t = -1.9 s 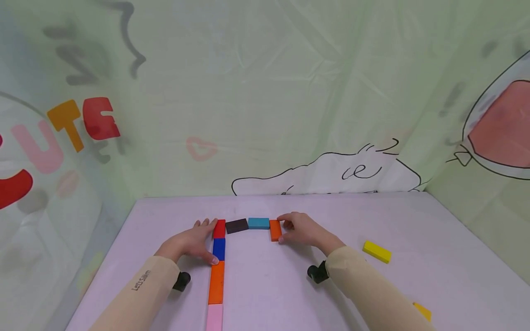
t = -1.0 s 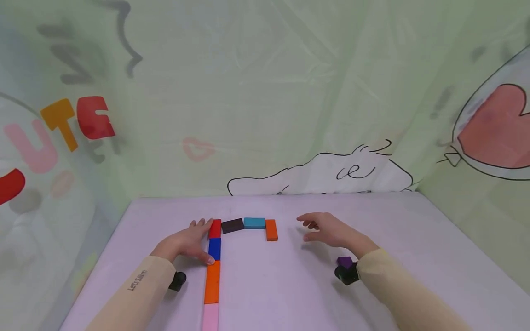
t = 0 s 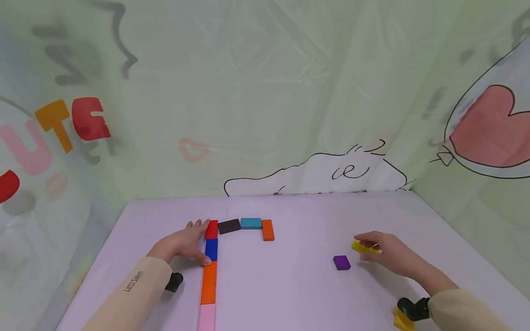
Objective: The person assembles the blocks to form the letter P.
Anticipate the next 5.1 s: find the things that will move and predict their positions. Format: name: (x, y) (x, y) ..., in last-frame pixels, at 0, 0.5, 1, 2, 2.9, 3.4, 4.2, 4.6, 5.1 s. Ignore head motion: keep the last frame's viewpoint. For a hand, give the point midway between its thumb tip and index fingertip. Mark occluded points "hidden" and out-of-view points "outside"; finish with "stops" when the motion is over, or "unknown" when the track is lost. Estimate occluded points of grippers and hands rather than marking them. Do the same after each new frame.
purple square block: (342, 263) (341, 262) (336, 262) (286, 258) (257, 257) (243, 257) (227, 259) stops
right hand: (368, 249) (355, 262) (350, 261) (300, 257) (271, 257) (257, 256) (242, 258) stops

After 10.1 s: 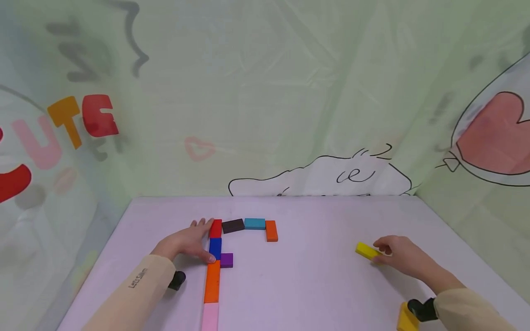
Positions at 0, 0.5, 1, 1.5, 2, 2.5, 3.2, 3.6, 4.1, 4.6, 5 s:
lemon yellow rectangular block: (369, 252) (369, 252) (360, 256) (331, 258) (301, 260) (275, 261) (253, 261) (249, 261) stops
right hand: (384, 254) (388, 258) (380, 259) (350, 260) (320, 261) (295, 261) (273, 261) (268, 261) stops

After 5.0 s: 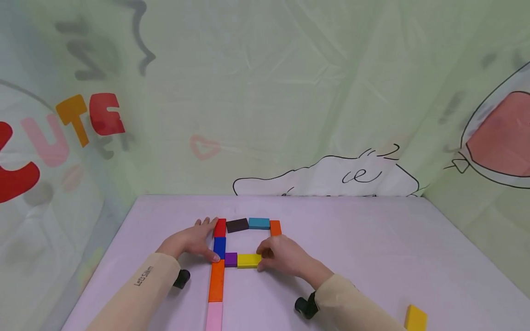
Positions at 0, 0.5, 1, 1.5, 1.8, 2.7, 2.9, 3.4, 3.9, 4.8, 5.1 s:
golden yellow rectangular block: (416, 319) (416, 319) (416, 319) (416, 319) (416, 319) (417, 326) (413, 322) (365, 294) (328, 277) (288, 260) (283, 258)
right hand: (269, 261) (280, 261) (326, 260) (382, 278) (413, 300) (431, 329) (425, 324) (378, 295) (341, 279) (303, 266) (296, 263)

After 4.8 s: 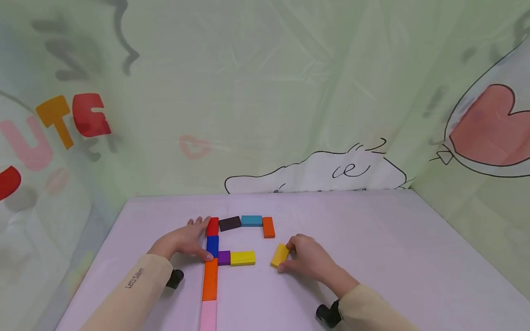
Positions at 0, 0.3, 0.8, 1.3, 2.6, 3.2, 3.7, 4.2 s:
golden yellow rectangular block: (280, 256) (275, 254) (268, 250) stops
right hand: (295, 261) (289, 259) (282, 254) (280, 252) stops

